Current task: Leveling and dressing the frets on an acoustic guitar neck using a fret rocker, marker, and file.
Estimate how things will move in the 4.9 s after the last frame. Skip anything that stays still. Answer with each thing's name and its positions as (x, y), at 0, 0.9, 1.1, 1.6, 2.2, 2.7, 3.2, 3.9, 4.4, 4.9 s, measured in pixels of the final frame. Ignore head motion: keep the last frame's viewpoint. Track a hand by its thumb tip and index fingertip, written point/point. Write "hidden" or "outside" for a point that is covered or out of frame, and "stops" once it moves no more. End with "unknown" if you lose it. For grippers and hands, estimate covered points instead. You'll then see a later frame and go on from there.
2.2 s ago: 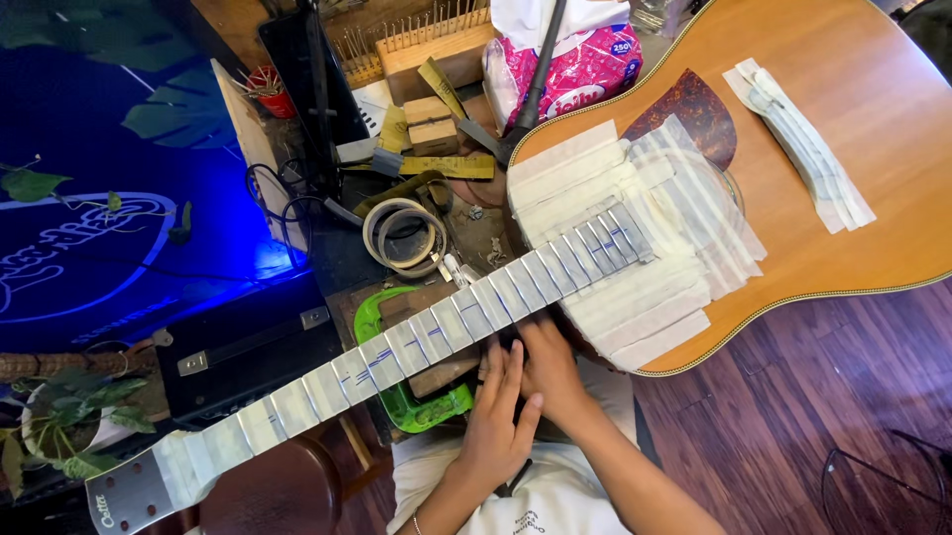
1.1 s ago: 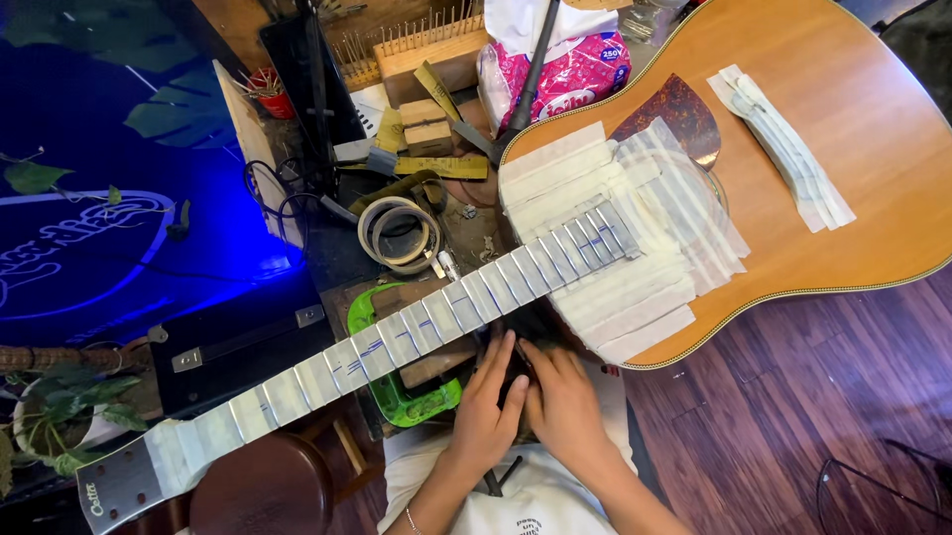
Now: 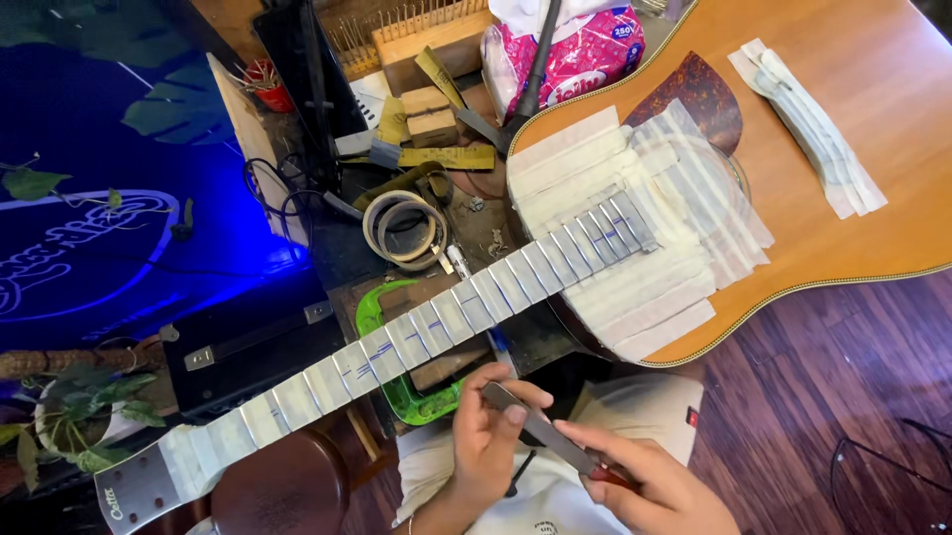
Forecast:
metal fret file with red handle: (553, 438) (533, 409) (518, 424) (529, 400) (546, 362) (512, 301) (517, 310) (525, 330) (510, 302) (506, 287)
left hand: (514, 406)/(510, 369) (506, 395)/(564, 376) (459, 378)/(519, 342) (478, 342)/(498, 302) (473, 326)/(501, 304) (474, 322)/(498, 301) (482, 317)/(494, 296) stops
right hand: (589, 479)/(556, 421) (557, 445)/(522, 380) (541, 456)/(515, 390) (558, 456)/(543, 386) (567, 430)/(557, 362) (537, 381)/(526, 315) (541, 388)/(527, 318) (554, 406)/(534, 338) (537, 386)/(521, 316) (530, 360)/(516, 291)

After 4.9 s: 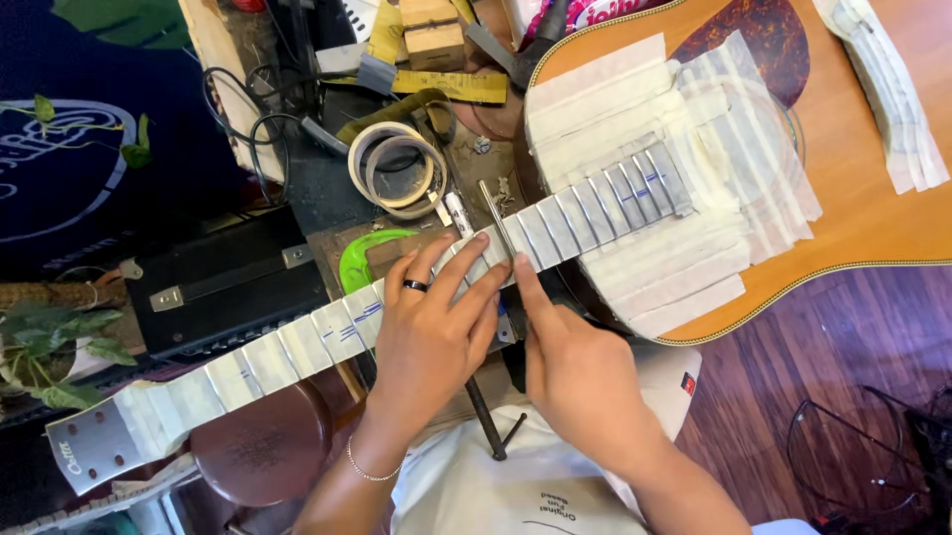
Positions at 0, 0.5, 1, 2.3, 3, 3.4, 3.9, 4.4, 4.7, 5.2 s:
metal fret file with red handle: (516, 259) (552, 332) (522, 273) (554, 306) (519, 261) (545, 327) (531, 266) (547, 335) (518, 272) (550, 322)
left hand: (493, 295)/(506, 267) (476, 299)/(509, 283) (477, 301)/(508, 284) (474, 299)/(508, 284) (476, 296)/(509, 283) (476, 297)/(508, 285) (478, 297)/(509, 284) (481, 295)/(507, 278) stops
right hand: (537, 340)/(529, 264) (569, 404)/(563, 340) (541, 354)/(534, 287) (567, 375)/(565, 307) (538, 337)/(533, 270) (560, 389)/(558, 335) (543, 340)/(538, 276) (564, 403)/(558, 343) (536, 348)/(527, 279) (567, 396)/(561, 327)

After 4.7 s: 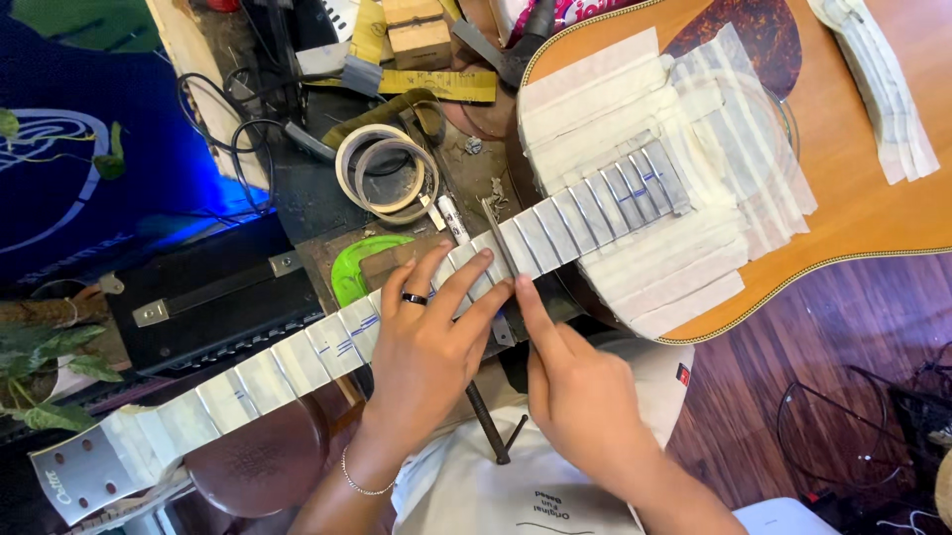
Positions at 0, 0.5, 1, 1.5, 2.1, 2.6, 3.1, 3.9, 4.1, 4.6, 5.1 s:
metal fret file with red handle: (518, 276) (552, 327) (521, 286) (522, 295) (547, 329) (524, 289) (547, 328) (535, 316) (530, 307) (546, 333) (557, 322)
right hand: (538, 353)/(527, 284) (571, 401)/(564, 332) (545, 372)/(535, 300) (550, 384)/(536, 308) (568, 408)/(553, 336) (549, 376)/(540, 306) (565, 398)/(555, 329) (554, 392)/(546, 322) (552, 392)/(543, 320) (561, 405)/(552, 334) (571, 390)/(569, 324)

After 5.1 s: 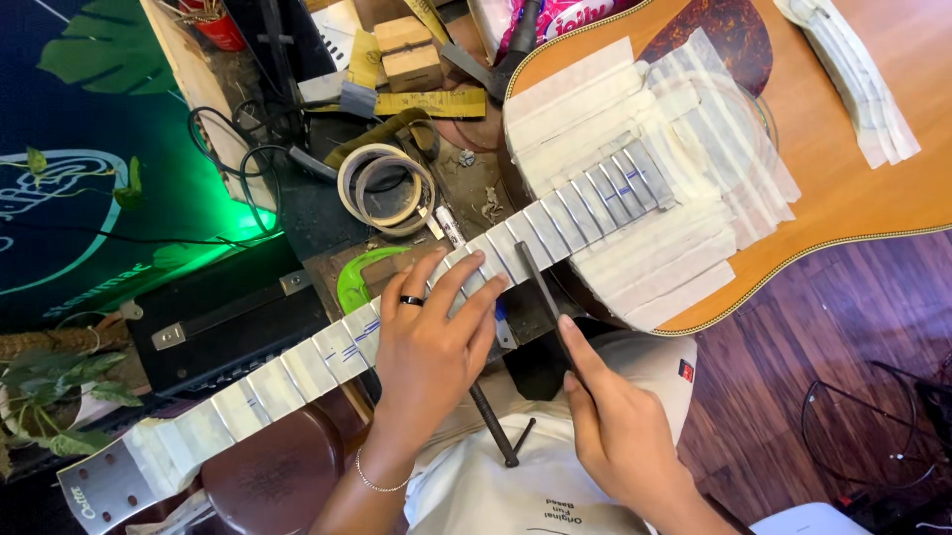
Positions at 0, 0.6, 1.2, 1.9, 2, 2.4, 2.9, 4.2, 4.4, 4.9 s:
metal fret file with red handle: (558, 318) (531, 309) (530, 304) (539, 323) (522, 294) (525, 298) (539, 319) (542, 285) (552, 323) (545, 337)
right hand: (575, 384)/(569, 319) (557, 396)/(541, 322) (556, 383)/(544, 314) (562, 395)/(547, 327) (551, 377)/(537, 308) (551, 381)/(538, 309) (560, 390)/(546, 322) (559, 355)/(552, 289) (574, 389)/(565, 330) (565, 399)/(553, 339)

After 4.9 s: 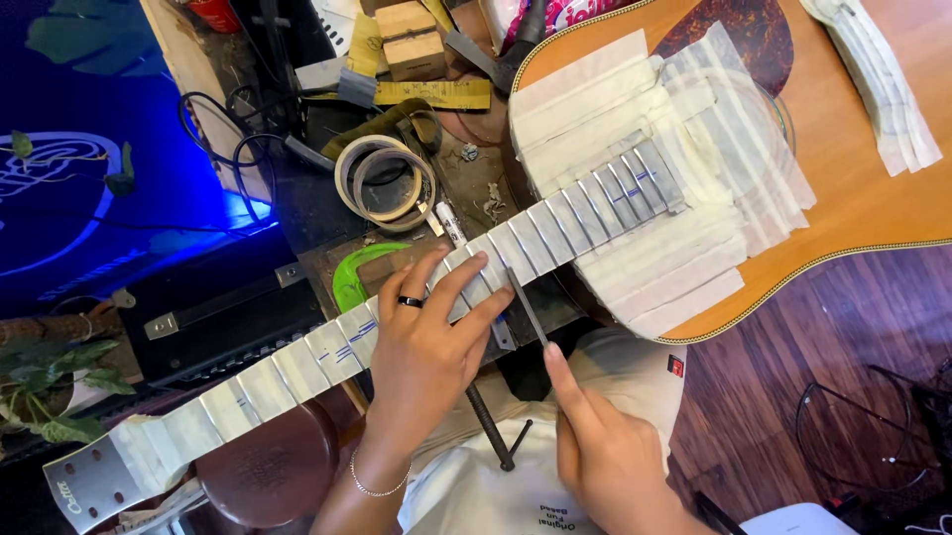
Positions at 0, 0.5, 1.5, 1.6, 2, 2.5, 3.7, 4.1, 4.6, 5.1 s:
metal fret file with red handle: (546, 342) (553, 329) (554, 346) (552, 343) (552, 300) (558, 348) (583, 340) (552, 329) (524, 292) (538, 294)
left hand: (480, 307)/(506, 292) (483, 305)/(504, 290) (485, 305)/(500, 287) (485, 305)/(500, 289) (484, 308)/(504, 291) (477, 311)/(511, 300) (490, 307)/(499, 271) (489, 309)/(506, 286) stops
right hand: (565, 406)/(555, 345) (576, 400)/(566, 338) (575, 419)/(564, 354) (572, 415)/(560, 347) (567, 377)/(561, 310) (574, 409)/(569, 353) (600, 411)/(592, 341) (575, 401)/(557, 328) (554, 376)/(535, 298) (558, 367)/(542, 298)

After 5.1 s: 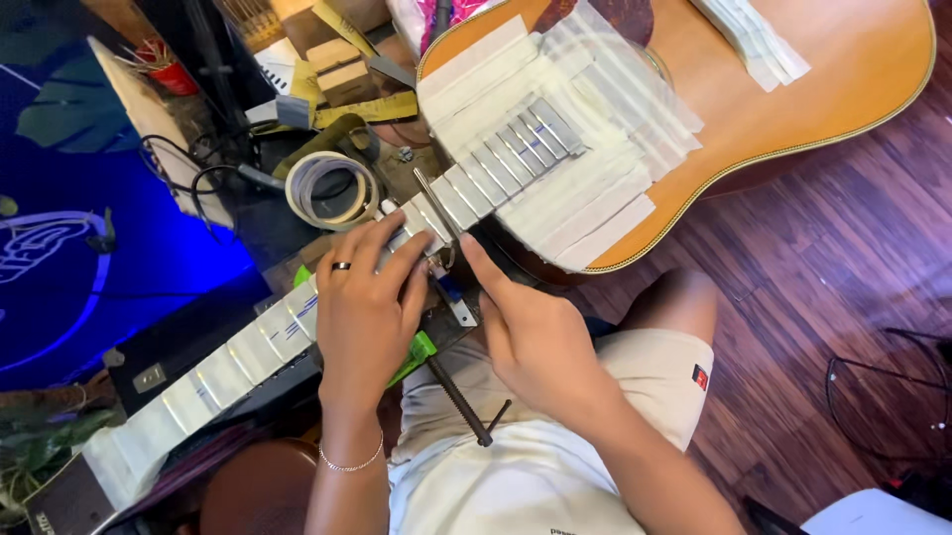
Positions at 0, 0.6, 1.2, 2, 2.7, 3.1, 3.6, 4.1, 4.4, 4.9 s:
metal fret file with red handle: (460, 236) (519, 337) (659, 383) (637, 362) (525, 328) (475, 291) (462, 276) stops
left hand: (423, 259)/(431, 233) (557, 323)/(578, 310) (704, 413)/(725, 414) (688, 397)/(712, 384) (572, 321)/(585, 311) (479, 341)/(491, 330) (462, 347)/(476, 338) stops
right hand: (492, 303)/(465, 241) (535, 352)/(520, 316) (678, 434)/(675, 432) (651, 417)/(658, 427) (574, 375)/(580, 384) (491, 313)/(473, 281) (480, 305)/(462, 272) (470, 311)/(461, 284) (465, 314)/(458, 286) (461, 313)/(459, 289)

